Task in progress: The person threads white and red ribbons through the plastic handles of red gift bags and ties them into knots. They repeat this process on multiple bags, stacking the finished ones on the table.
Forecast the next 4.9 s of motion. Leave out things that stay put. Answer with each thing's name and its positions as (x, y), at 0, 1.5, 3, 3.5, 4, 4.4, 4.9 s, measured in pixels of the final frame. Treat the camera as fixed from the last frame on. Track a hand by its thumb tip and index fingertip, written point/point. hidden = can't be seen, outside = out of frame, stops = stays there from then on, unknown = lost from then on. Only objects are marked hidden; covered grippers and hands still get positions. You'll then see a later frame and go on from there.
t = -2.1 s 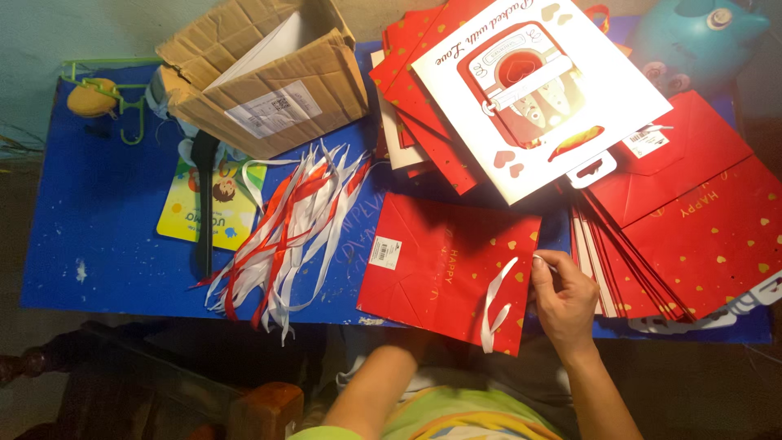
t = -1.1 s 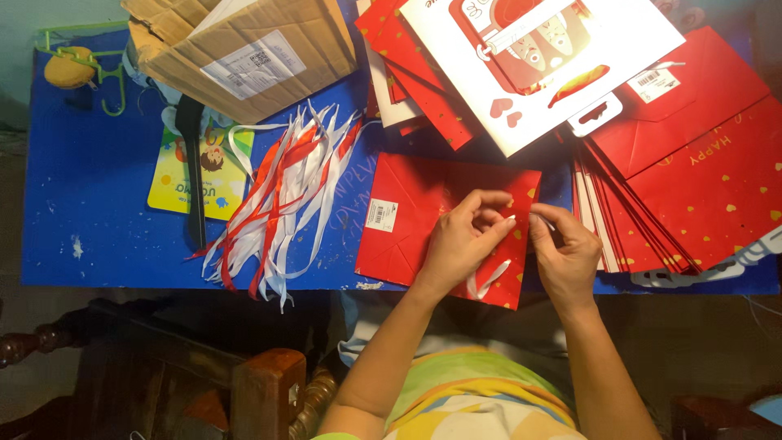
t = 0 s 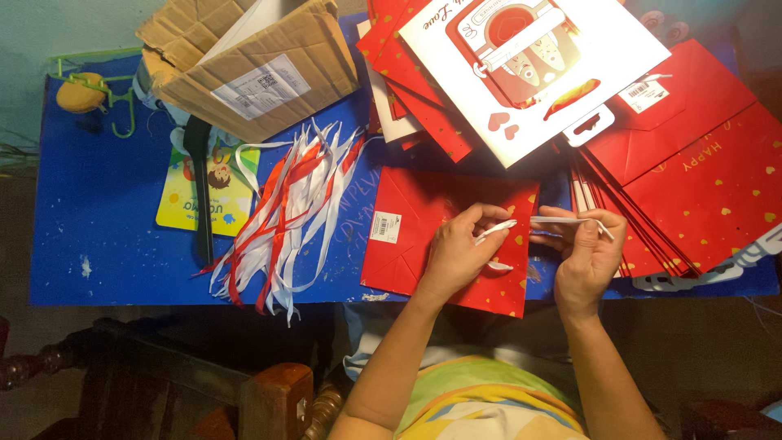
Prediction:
white ribbon: (538, 221) (554, 216) (498, 231) (504, 236) (519, 233) (518, 231) (508, 248)
left hand: (504, 231)/(504, 216) (504, 231)/(502, 216) (497, 236)/(496, 212) (503, 241)/(497, 209) (533, 267)/(498, 202) (497, 248)/(497, 213) (484, 273)/(497, 236)
right hand: (590, 220)/(583, 215) (647, 226)/(640, 222) (528, 230)/(532, 209) (541, 218)/(543, 216) (575, 213)/(571, 214) (535, 246)/(527, 246) (480, 287)/(484, 280)

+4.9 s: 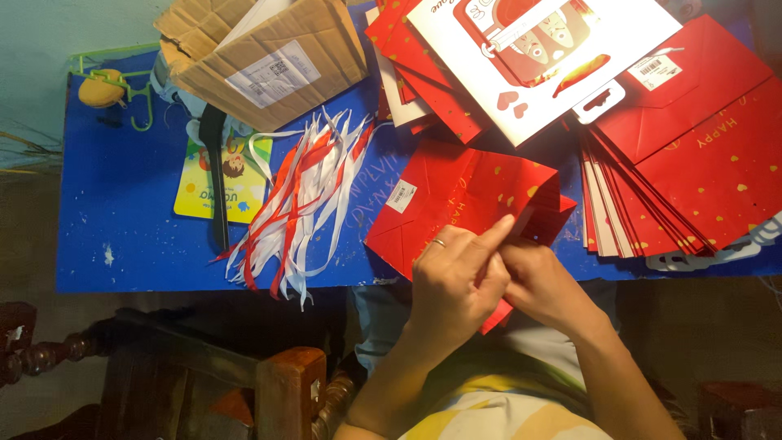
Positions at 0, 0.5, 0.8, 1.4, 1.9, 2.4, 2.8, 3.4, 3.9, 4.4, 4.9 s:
red gift bag with gold hearts: (464, 222) (455, 230) (465, 238) (490, 222) (473, 242) (461, 258) (460, 259) (464, 260) (444, 245) stops
white ribbon: (518, 231) (505, 252) (508, 273) hidden hidden hidden hidden hidden hidden hidden hidden
white ribbon: hidden hidden hidden hidden (381, 198) (526, 243) (553, 275) (655, 307) (653, 296) (582, 255) (547, 257)
left hand: (493, 254)/(507, 216) (473, 251)/(485, 219) (500, 291)/(502, 268) (355, 224)/(339, 212) (396, 222)/(390, 226) (523, 275)/(513, 268) (525, 296)/(516, 289) (516, 325)/(535, 252) (517, 303)/(491, 267) (539, 295)/(497, 245) (512, 278)/(497, 247)
right hand: (490, 273)/(494, 266) (545, 255)/(564, 217) (543, 258)/(526, 242) (579, 233)/(594, 198) (527, 252)/(531, 221) (533, 254)/(515, 254) (617, 231)/(605, 231) (777, 267)/(767, 268) (676, 234)/(664, 237) (594, 246)/(582, 228) (539, 261)/(539, 242)

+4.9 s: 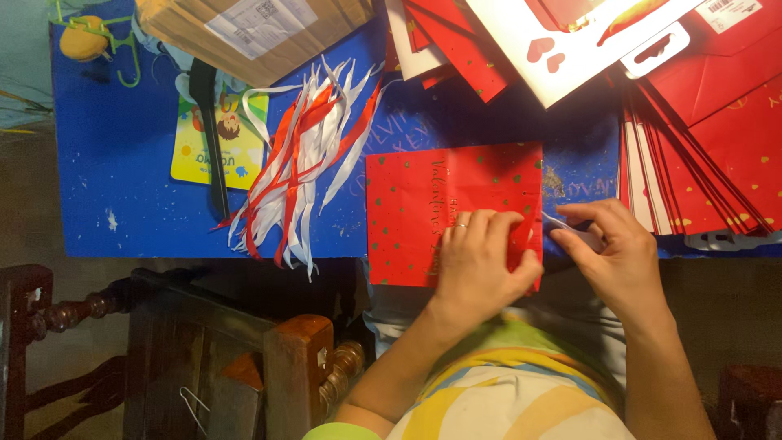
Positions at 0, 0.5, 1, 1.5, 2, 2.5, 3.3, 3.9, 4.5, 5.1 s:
white ribbon: (568, 229) (563, 227) (527, 230) (511, 231) (515, 232) (512, 234) (508, 238) (500, 224) (473, 234) (486, 221)
left hand: (528, 250)/(514, 217) (498, 240)/(498, 235) (493, 243)/(496, 236) (491, 235)/(497, 223) (494, 236)/(500, 226) (491, 237)/(500, 228) (484, 228)/(485, 228) (489, 230)/(492, 221) (459, 220)/(456, 226) (509, 246)/(504, 234)
right hand: (558, 232)/(561, 212) (554, 233)/(555, 219) (536, 233)/(539, 228) (517, 238)/(518, 235) (519, 236)/(519, 229) (518, 235)/(522, 233) (533, 220)/(521, 225) (525, 231)/(521, 228) (521, 240)/(521, 230) (524, 232)/(522, 229)

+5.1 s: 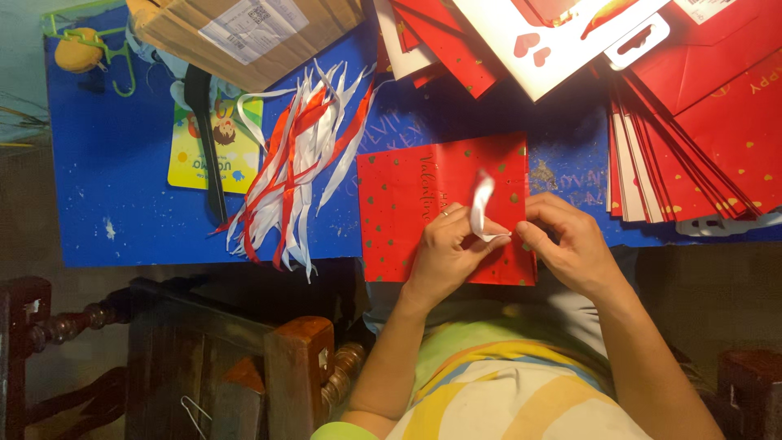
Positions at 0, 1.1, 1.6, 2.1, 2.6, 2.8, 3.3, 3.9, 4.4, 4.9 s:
white ribbon: (481, 218) (440, 220) (411, 232) (467, 247) (467, 247) (467, 247) (475, 245) (483, 242) (486, 245) (495, 246)
left hand: (506, 241)/(500, 230) (414, 213)/(423, 206) (312, 204)/(333, 193) (472, 198)/(475, 203) (475, 194)/(471, 201) (476, 195)/(471, 200) (502, 185)/(487, 178) (520, 161)/(518, 144) (494, 191)/(491, 183) (502, 193)/(501, 185)

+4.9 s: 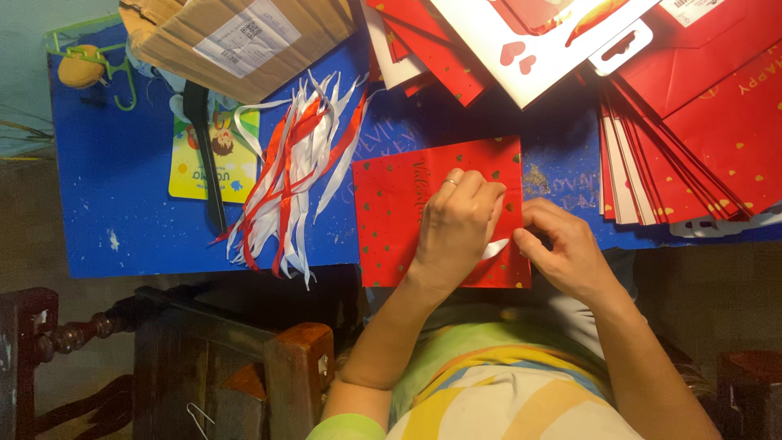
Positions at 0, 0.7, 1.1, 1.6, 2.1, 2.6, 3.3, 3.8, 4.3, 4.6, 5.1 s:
red gift bag with gold hearts: (441, 216) (444, 217) (445, 218) (445, 218) (453, 215) (453, 216) (453, 216) (453, 216) (437, 210) (465, 226) (452, 235)
white ribbon: (492, 249) (455, 253) (460, 246) (478, 189) (488, 186) (549, 178) (607, 165) (620, 166) (506, 207) (511, 224) (501, 230)
left hand: (498, 197)/(497, 189) (469, 178)/(481, 166) (477, 175)/(493, 174) (457, 170)/(467, 154) (441, 170)/(460, 158) (477, 185)/(489, 168) (493, 190)/(497, 169) (537, 222)/(510, 177) (498, 211)/(495, 173) (519, 254)/(539, 216) (488, 248)/(493, 207)
right hand: (517, 234)/(519, 230) (512, 193)/(509, 178) (531, 184)/(528, 189) (569, 169)/(552, 172) (597, 167)/(585, 179) (698, 171)/(683, 177) (774, 177)/(740, 170) outside/(749, 177) (528, 213)/(520, 218) (498, 249)/(505, 249) (558, 246)/(537, 225)

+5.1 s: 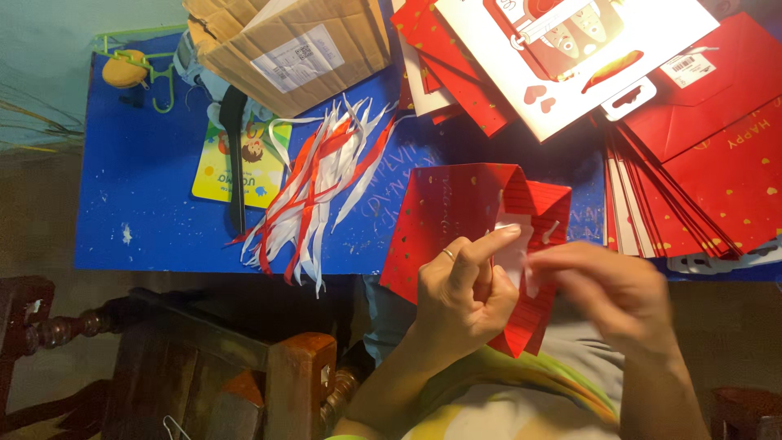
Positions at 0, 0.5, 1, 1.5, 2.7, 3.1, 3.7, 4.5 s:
red gift bag with gold hearts: (470, 248) (491, 234) (595, 47) (565, 25) (515, 19) stops
white ribbon: (513, 251) (584, 160) (650, 75) (620, 57) hidden hidden hidden hidden
red gift bag with gold hearts: (711, 134) (711, 134) (711, 134) (711, 134) (711, 134) (692, 123) (741, 120) (538, 205)
stack of red and white gift bags: (544, 55) (544, 55) (544, 55) (548, 45) (511, 51) stops
white ribbon: hidden hidden hidden hidden (353, 197) (353, 197) (413, 157) (401, 169)
red ribbon: hidden (365, 162) (365, 162) (365, 162) (365, 162) (376, 160) (394, 158) (354, 190)
left hand: (498, 268)/(508, 227) (567, 298)/(554, 249) (552, 246)/(562, 212) (537, 102)/(585, 44) (551, 215)/(556, 186) (401, 167)/(387, 143) (392, 161)/(388, 154) (409, 175)/(405, 153)
right hand: (563, 271)/(544, 251) (574, 265)/(554, 238) (665, 92)/(694, 48) (600, 100)/(654, 51) (638, 203)/(670, 168) (644, 175)/(713, 133) (639, 158)/(682, 126) (511, 277)/(507, 265)

